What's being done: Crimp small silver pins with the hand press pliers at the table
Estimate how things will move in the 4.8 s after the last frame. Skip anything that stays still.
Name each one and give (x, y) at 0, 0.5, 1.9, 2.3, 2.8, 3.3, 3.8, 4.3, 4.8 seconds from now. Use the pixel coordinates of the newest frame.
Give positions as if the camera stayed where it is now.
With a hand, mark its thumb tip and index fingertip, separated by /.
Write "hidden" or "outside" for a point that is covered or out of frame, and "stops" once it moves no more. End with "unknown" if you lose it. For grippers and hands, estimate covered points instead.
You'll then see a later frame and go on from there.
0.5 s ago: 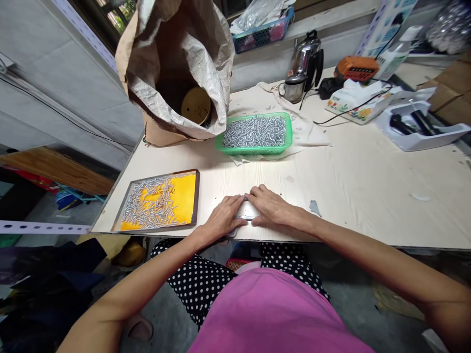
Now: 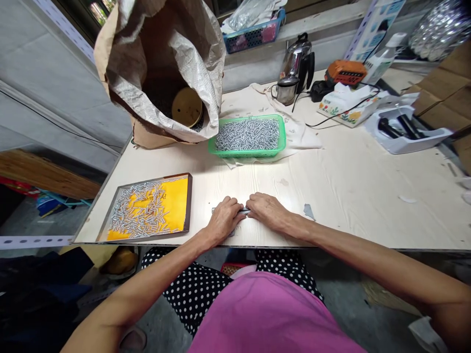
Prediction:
silver hand press pliers: (244, 211) (233, 208) (227, 219) (226, 219) (226, 218) (225, 218) (226, 220) (231, 219) (242, 217)
left hand: (246, 216)/(243, 214) (253, 231)/(251, 211) (173, 216)/(175, 219) (216, 229)/(214, 236) (219, 230)/(213, 237) (223, 234)/(214, 240) (224, 236)/(214, 242) (229, 230)/(227, 217) (243, 224)/(243, 214)
right hand: (249, 215)/(251, 213) (249, 201)/(245, 196) (234, 145)/(233, 140) (241, 228)/(241, 227) (243, 223)/(242, 225) (243, 225)/(242, 227) (246, 227)/(236, 199) (246, 224)/(236, 207) (249, 222)/(248, 214)

